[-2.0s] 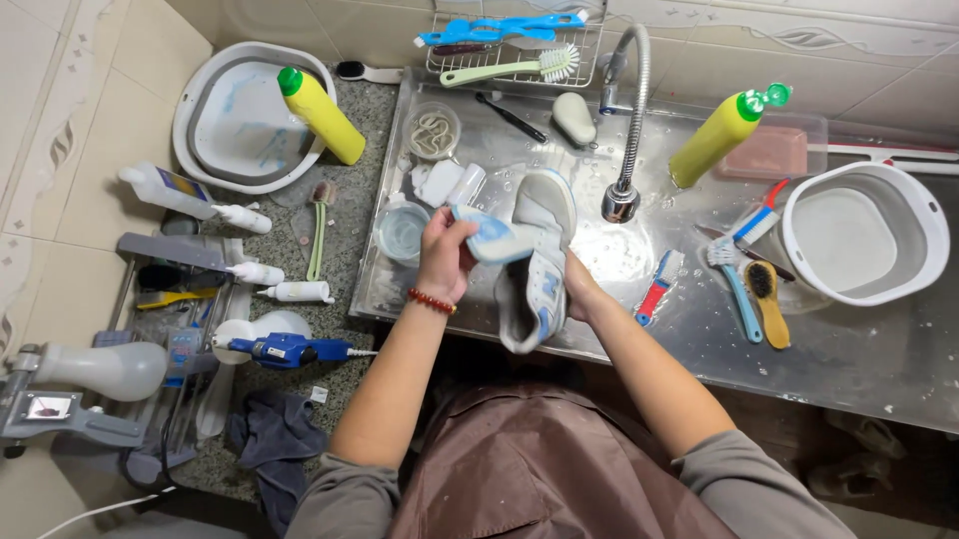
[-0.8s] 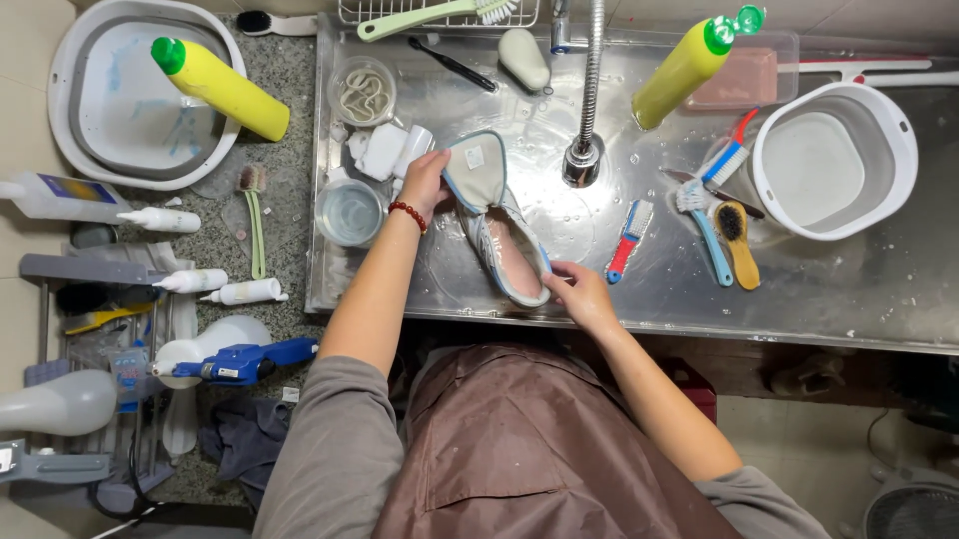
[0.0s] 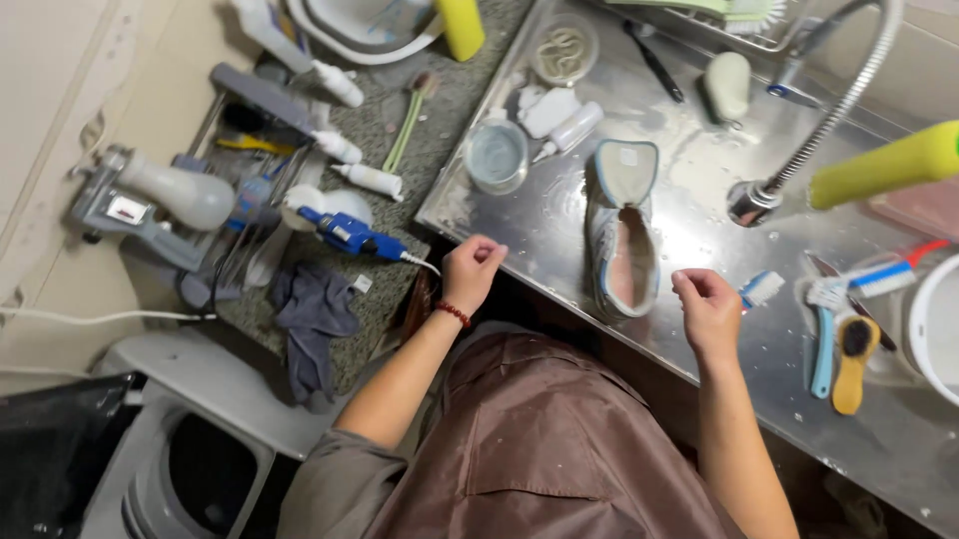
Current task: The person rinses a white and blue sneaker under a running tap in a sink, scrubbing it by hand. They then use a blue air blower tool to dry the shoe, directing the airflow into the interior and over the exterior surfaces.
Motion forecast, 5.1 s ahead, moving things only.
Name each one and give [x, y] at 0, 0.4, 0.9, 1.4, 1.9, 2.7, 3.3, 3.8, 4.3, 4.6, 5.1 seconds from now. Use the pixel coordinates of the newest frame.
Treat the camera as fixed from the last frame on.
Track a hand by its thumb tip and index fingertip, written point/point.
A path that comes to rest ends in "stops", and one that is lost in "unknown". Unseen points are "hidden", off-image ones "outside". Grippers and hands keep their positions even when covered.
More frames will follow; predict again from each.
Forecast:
blue spray gun with white bottle: [345, 228] [345, 228] [345, 227] [354, 248] [651, 312] [664, 343] stops
left hand: [503, 249]/[497, 251] [357, 273]/[310, 257] [334, 223]/[327, 204] [339, 236]/[335, 222] [573, 192]/[564, 171] [608, 154]/[601, 164] [608, 153]/[602, 163] [611, 152]/[617, 152] [614, 150]/[622, 160] stops
right hand: [675, 274]/[673, 285] [615, 274]/[615, 276] [575, 297]/[577, 298] [393, 302]/[385, 247] [612, 361]/[613, 353] [629, 389]/[648, 374] [635, 382]/[656, 366] [639, 395]/[658, 373] stops

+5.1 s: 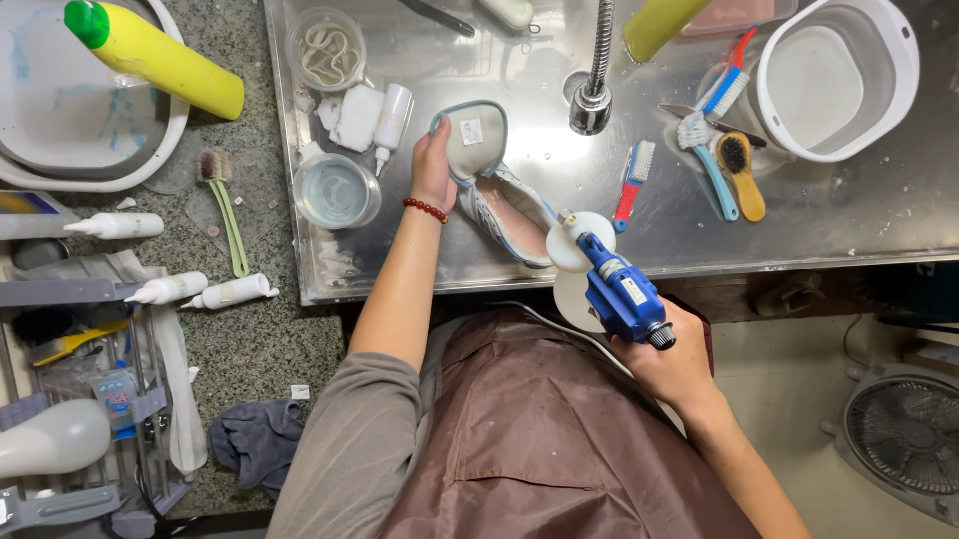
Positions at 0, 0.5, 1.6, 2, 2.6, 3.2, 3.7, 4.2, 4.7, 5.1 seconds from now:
blue spray gun with white bottle: [611, 286] [577, 293] [604, 271] [600, 272] [628, 267] [611, 272] [600, 267] [601, 263] [595, 263] [626, 268]
left hand: [439, 117]/[461, 117] [430, 114]/[466, 111] [444, 120]/[475, 120] [449, 124]/[478, 122] [468, 123]/[472, 109] [451, 117]/[459, 126] [448, 120]/[456, 130] [461, 124]/[468, 136] [482, 136]/[483, 134] [484, 168]/[477, 152]
right hand: [619, 336]/[618, 312] [597, 341]/[598, 309] [610, 324]/[615, 303] [605, 323]/[612, 303] [627, 320]/[634, 302] [612, 321]/[614, 296] [609, 317]/[610, 293] [609, 316]/[611, 288] [605, 317]/[603, 289] [625, 320]/[631, 304]

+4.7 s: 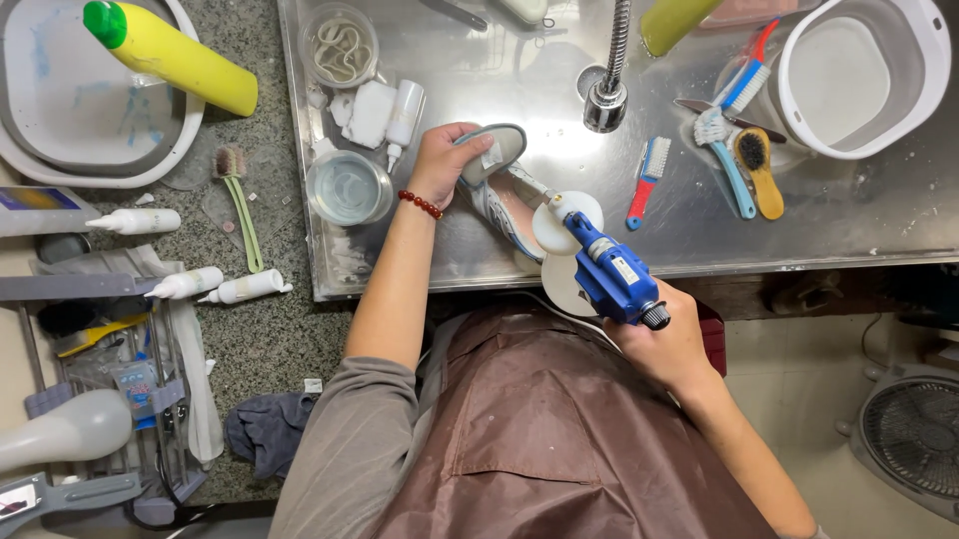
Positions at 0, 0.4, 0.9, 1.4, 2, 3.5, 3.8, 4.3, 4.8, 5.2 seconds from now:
white and blue sneaker: [502, 192] [507, 200] [497, 189] [501, 189] [495, 146] [511, 157] [520, 159] [518, 155] [519, 156] [528, 160]
blue spray gun with white bottle: [601, 266] [634, 271] [655, 286] [651, 284] [645, 307] [651, 313] [665, 315] [661, 316] [652, 322] [646, 321]
left hand: [488, 139]/[489, 136] [491, 171]/[483, 154] [492, 235]/[488, 221] [474, 184]/[473, 167] [446, 184]/[461, 152] [456, 184]/[484, 136] [459, 191]/[494, 156] [443, 191]/[478, 160] [446, 197]/[481, 164] [453, 202]/[491, 169]
right hand: [611, 322]/[610, 293] [632, 323]/[639, 308] [648, 340]/[652, 330] [643, 339]/[647, 327] [636, 359]/[644, 349] [657, 374]/[673, 346] [671, 372]/[665, 333] [664, 363]/[660, 334] [664, 373]/[662, 334] [662, 370]/[663, 341]

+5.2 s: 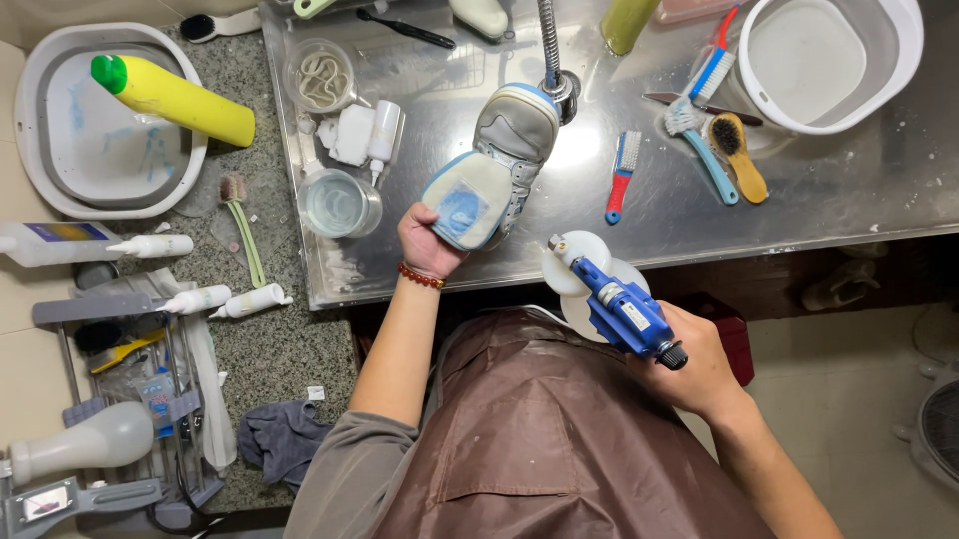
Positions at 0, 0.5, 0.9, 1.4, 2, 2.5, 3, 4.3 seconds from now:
white and blue sneaker: [498, 165] [499, 165] [501, 168] [524, 183] [536, 184] [534, 182] [524, 177] [523, 184]
left hand: [430, 209]/[465, 176] [430, 208]/[465, 177] [435, 216]/[470, 183] [473, 246]/[502, 212] [485, 249]/[514, 211] [471, 232]/[505, 203] [443, 180]/[491, 175] [449, 201]/[491, 191]

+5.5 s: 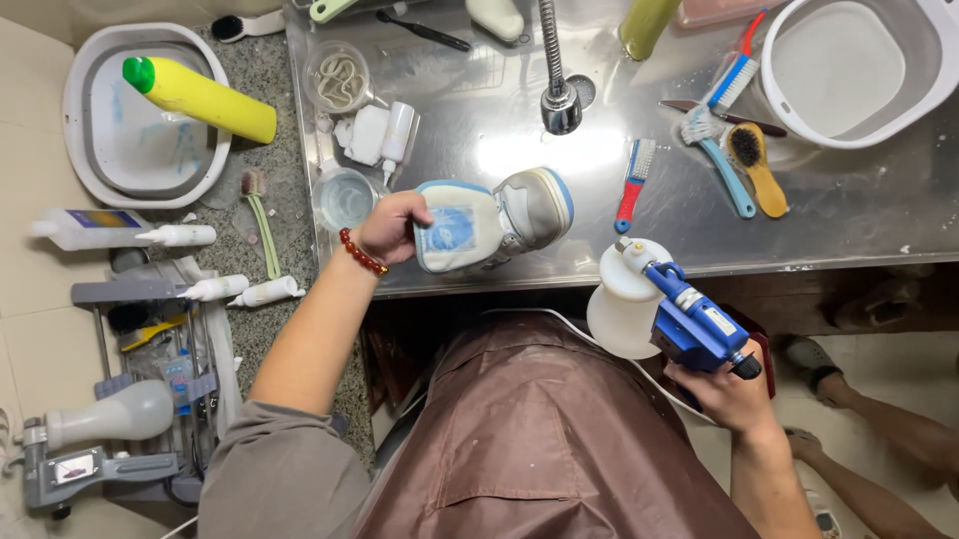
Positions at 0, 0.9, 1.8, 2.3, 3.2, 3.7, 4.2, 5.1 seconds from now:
white and blue sneaker: [491, 220] [506, 219] [490, 221] [481, 209] [484, 230] [458, 227] [458, 241] [475, 280]
blue spray gun with white bottle: [674, 311] [701, 307] [673, 290] [671, 294] [648, 305] [668, 306] [669, 296] [579, 294]
left hand: [427, 212]/[464, 206] [506, 184]/[515, 190] [430, 220]/[409, 200] [427, 173]/[400, 160] [441, 218]/[421, 185] [328, 187]/[377, 153] [378, 146]/[409, 151] [434, 161]/[447, 185]
right hand: [668, 368]/[674, 347] [688, 363]/[691, 338] [675, 347]/[672, 322] [671, 350]/[666, 328] [653, 359]/[650, 340] [669, 360]/[664, 334] [666, 353]/[663, 337] [607, 342]/[604, 297]

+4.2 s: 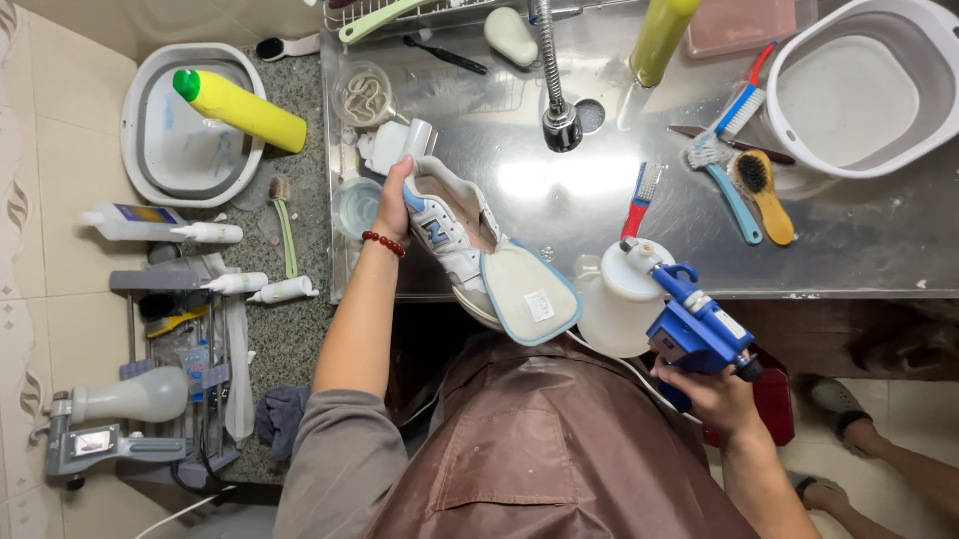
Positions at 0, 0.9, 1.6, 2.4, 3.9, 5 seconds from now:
white and blue sneaker: [472, 250] [487, 290] [488, 289] [489, 282] [443, 246] [435, 246]
blue spray gun with white bottle: [674, 314] [578, 299] [580, 303] [652, 288] [579, 286] [579, 294]
left hand: [405, 159]/[432, 165] [455, 175]/[466, 199] [457, 173]/[470, 202] [428, 178]/[450, 187] [408, 138]/[439, 148] [397, 137]/[433, 147]
right hand: [669, 371]/[667, 355] [604, 347]/[603, 303] [605, 350]/[604, 311] [649, 342]/[661, 329] [596, 325]/[601, 287] [606, 331]/[603, 294]

